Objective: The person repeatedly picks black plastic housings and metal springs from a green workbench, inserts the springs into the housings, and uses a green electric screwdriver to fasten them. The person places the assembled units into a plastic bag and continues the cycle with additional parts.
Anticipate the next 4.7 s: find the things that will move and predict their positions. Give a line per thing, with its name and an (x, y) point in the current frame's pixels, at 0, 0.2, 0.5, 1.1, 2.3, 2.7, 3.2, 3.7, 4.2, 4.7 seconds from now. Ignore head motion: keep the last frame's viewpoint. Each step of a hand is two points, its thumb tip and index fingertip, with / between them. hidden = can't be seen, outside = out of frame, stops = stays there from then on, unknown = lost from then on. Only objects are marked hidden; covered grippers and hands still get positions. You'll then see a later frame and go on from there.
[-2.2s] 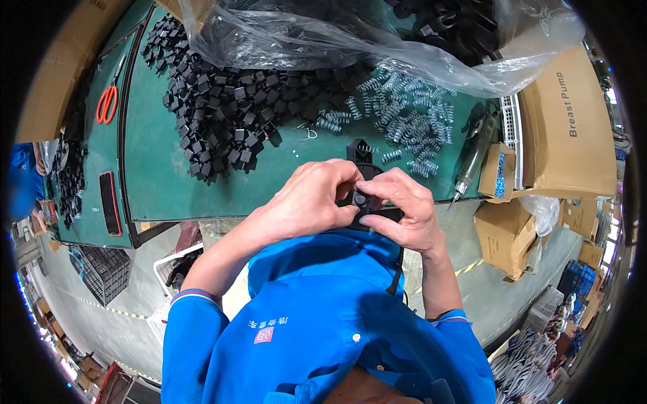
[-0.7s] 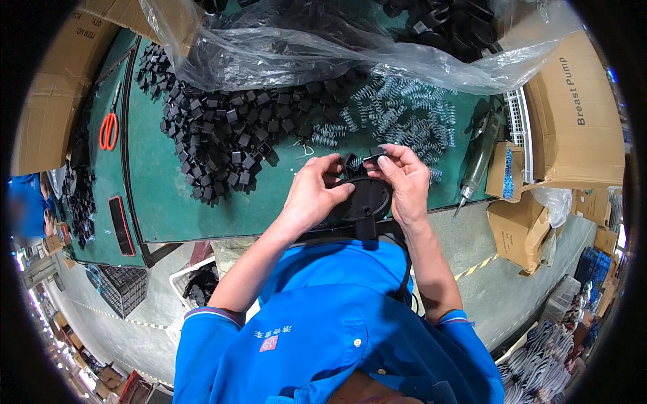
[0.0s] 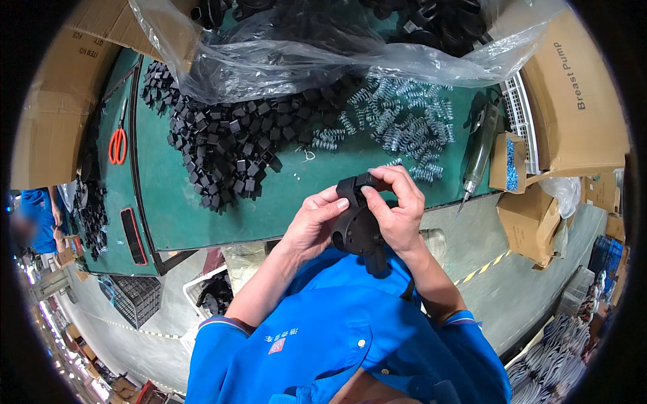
green electric screwdriver: (480, 147) (480, 147) (480, 147) (480, 147) (504, 165) (479, 157) (537, 174) (484, 160) (470, 166) (454, 200)
round black plastic housing: (360, 224) (358, 233) (355, 236) (347, 208) (358, 207) (361, 207) stops
small black square cap: (368, 182) (365, 193) (366, 199) (352, 186) (362, 189) (364, 190) stops
small blue screw: (458, 212) (458, 212) (458, 212) (458, 212) (437, 211) (384, 222) (424, 222) (378, 213) (371, 198) hidden
left hand: (343, 201)/(358, 185) (347, 209)/(357, 190) (345, 212)/(356, 194) (349, 201)/(348, 173) (351, 205)/(352, 184) (353, 204)/(356, 180) (356, 201)/(356, 188) (358, 198)/(357, 187) (358, 202)/(360, 182) (359, 199)/(357, 191)
right hand: (367, 189)/(375, 174) (365, 203)/(374, 187) (363, 209)/(373, 194) (365, 192)/(363, 178) (501, 160)/(501, 135) (517, 185)/(485, 111) (549, 232)/(547, 101) (451, 165)/(468, 100) (413, 169)/(441, 115) (376, 201)/(401, 154)

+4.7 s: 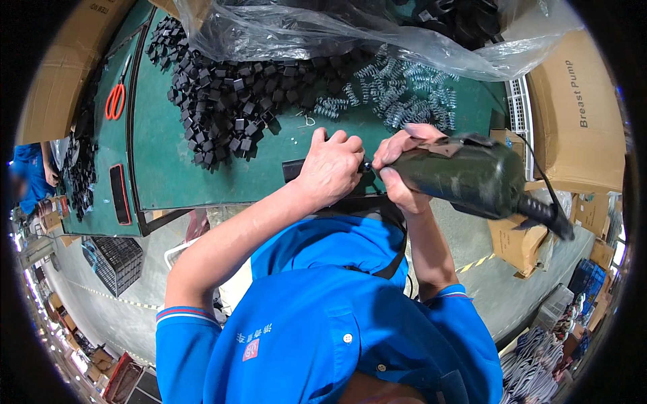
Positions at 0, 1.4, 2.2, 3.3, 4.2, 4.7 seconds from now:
green electric screwdriver: (455, 174) (474, 146) stops
round black plastic housing: hidden hidden outside (343, 160) stops
small blue screw: hidden hidden (498, 201) (437, 220) hidden hidden
left hand: (354, 174)/(353, 165) (191, 274)/(182, 269) outside (332, 126)/(319, 121) (324, 74)/(321, 54) (314, 91)/(305, 83)
right hand: (374, 171)/(406, 125) (497, 164)/(504, 165) (496, 203)/(496, 202) (439, 222)/(435, 221) (438, 179)/(443, 171) (408, 138)/(414, 130)

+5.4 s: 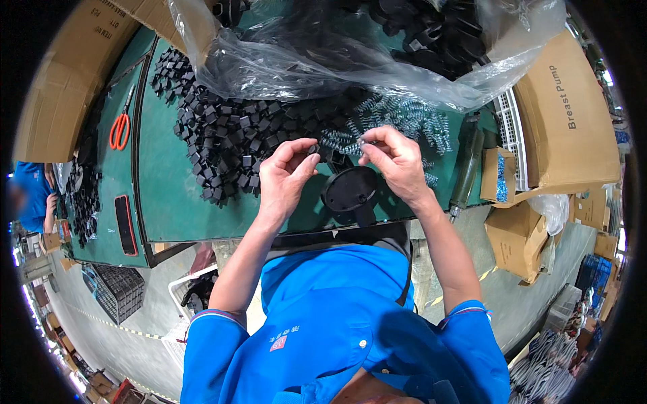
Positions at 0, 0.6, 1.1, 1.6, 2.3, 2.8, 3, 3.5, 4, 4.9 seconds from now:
green electric screwdriver: (468, 164) (468, 164) (468, 164) (468, 164) (468, 164) (468, 164) (468, 164) (468, 164) (468, 164) (484, 168)
round black plastic housing: (352, 191) (352, 191) (352, 191) (352, 191) (351, 187) (352, 224) (351, 223) (364, 223) (374, 212) (375, 214)
small black square cap: (314, 151) (321, 154) (346, 162) (372, 153) (357, 156) (367, 191) (375, 199) (371, 206) (376, 202) (377, 202)
metal coil spring: (353, 147) (340, 155) (345, 153) (343, 156) hidden hidden hidden hidden hidden hidden
small blue screw: hidden (448, 235) (448, 235) (448, 235) (448, 235) (448, 235) (448, 235) (448, 235) (448, 235) (401, 204)
left hand: (316, 158)/(314, 142) (327, 164)/(318, 135) (344, 174)/(334, 130) (336, 170)/(314, 121) (332, 168)/(335, 161) (344, 200)/(352, 193) (355, 203)/(355, 192) (365, 219)/(368, 196) (367, 214)/(366, 200) (371, 215)/(373, 197)
right hand: (366, 149)/(365, 141) (349, 162)/(348, 147) (347, 178)/(348, 155) (365, 167)/(364, 149) (351, 162)/(356, 148) (364, 202)/(372, 186) (368, 209)/(374, 195) (382, 212)/(380, 199) (452, 180)/(479, 174) (444, 169)/(456, 153)

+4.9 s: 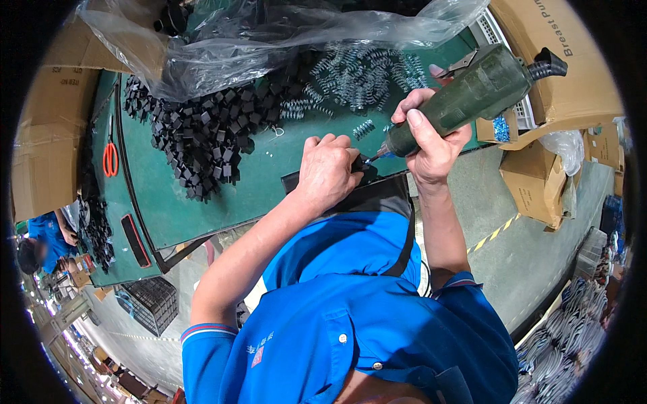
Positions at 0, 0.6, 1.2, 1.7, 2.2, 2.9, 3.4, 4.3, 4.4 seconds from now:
green electric screwdriver: (460, 101) (456, 110) (418, 98) (456, 103) stops
round black plastic housing: (359, 177) (362, 177) (355, 176) (295, 228) hidden hidden hidden hidden hidden
round black plastic housing: hidden hidden hidden hidden hidden outside outside (310, 175) (310, 175)
small black square cap: (360, 163) (362, 163) (337, 181) (311, 200) hidden hidden hidden hidden hidden
small blue screw: hidden hidden hidden hidden hidden (508, 127) (456, 183) (450, 179) (450, 179)
left hand: (356, 178)/(354, 158) (357, 178)/(353, 161) (349, 182)/(349, 165) (308, 214)/(298, 189) (224, 319)/(217, 318) (374, 9)/outside (397, 5)/outside (316, 116)/(318, 113) (317, 114)/(318, 111)
right hand: (410, 112)/(421, 90) (391, 124)/(419, 77) (380, 153)/(371, 89) (468, 103)/(472, 93) (497, 113)/(500, 112) (506, 129)/(505, 127) (447, 193)/(453, 183) (444, 183)/(455, 172) (445, 183)/(455, 172)

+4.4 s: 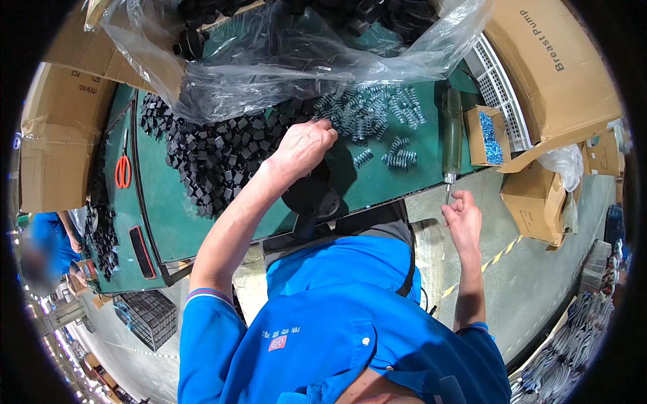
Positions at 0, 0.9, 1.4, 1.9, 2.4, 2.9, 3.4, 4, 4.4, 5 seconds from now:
round black plastic housing: (311, 196) (311, 196) (311, 196) (311, 196) (311, 196) (324, 199) (317, 198) (333, 223) (345, 210) (358, 213)
small black square cap: hidden hidden hidden (311, 163) (346, 193) (351, 161) (331, 165) (342, 183) (345, 190) (356, 196)
left hand: (323, 143)/(324, 141) (328, 168)/(324, 159) (273, 153)/(268, 138) (302, 175)/(308, 153) (322, 191)/(320, 148) (320, 191)/(312, 168) (296, 172)/(308, 165) (324, 198)/(335, 192) (343, 206)/(339, 181) (351, 210)/(347, 187)
right hand: (442, 208)/(452, 197) (450, 206)/(458, 196) (444, 208)/(453, 196) (449, 194)/(465, 179) (344, 206)/(343, 181) (346, 173)/(350, 158) (324, 173)/(334, 162) (334, 194)/(345, 182) (356, 200)/(354, 188) (367, 196)/(362, 187)

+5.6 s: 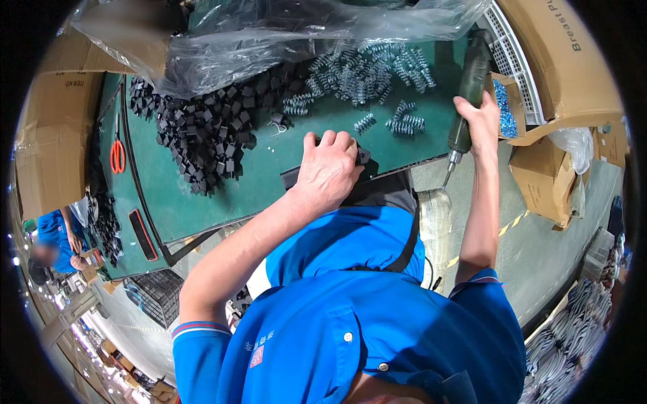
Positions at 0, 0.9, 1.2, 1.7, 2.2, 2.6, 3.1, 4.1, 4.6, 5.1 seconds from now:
green electric screwdriver: (468, 99) (461, 99) (454, 113) (484, 99) (460, 99) stops
round black plastic housing: (360, 172) (364, 171) (365, 174) (358, 167) (247, 269) hidden hidden hidden hidden hidden
round black plastic housing: hidden hidden hidden hidden hidden hidden outside (316, 160) (337, 161) (337, 161)
small black square cap: (362, 157) (366, 158) (366, 160) (359, 155) (240, 243) hidden hidden hidden hidden hidden
small blue screw: (444, 187) (366, 152) hidden hidden hidden hidden hidden hidden hidden hidden
left hand: (356, 171)/(352, 147) (357, 173)/(352, 152) (357, 170)/(351, 154) (354, 171)/(349, 147) (243, 248)/(236, 240) (234, 264)/(229, 265) outside (283, 173)/(294, 169) (350, 113)/(357, 104) (377, 97)/(380, 93)
right hand: (454, 97)/(462, 95) (412, 107)/(431, 64) (388, 131)/(406, 86) (435, 126)/(434, 67) (500, 93)/(503, 91) (503, 107)/(506, 108) (501, 107)/(502, 110) (454, 188)/(451, 188) (453, 189)/(450, 189) (459, 188)/(456, 181)

